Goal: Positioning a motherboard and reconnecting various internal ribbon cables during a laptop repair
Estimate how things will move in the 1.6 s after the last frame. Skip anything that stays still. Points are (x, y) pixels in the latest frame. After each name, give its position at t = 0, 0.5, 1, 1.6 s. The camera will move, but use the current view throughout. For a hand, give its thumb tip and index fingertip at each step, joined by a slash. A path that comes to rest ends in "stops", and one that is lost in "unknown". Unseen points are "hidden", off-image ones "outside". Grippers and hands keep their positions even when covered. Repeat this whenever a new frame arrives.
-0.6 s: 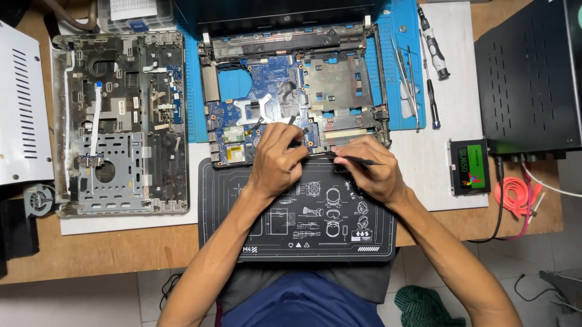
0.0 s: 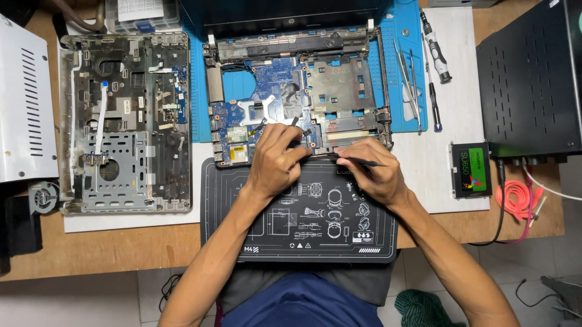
left hand: (291, 146)/(305, 154) (290, 155)/(298, 161) (292, 150)/(302, 157) (278, 139)/(295, 141)

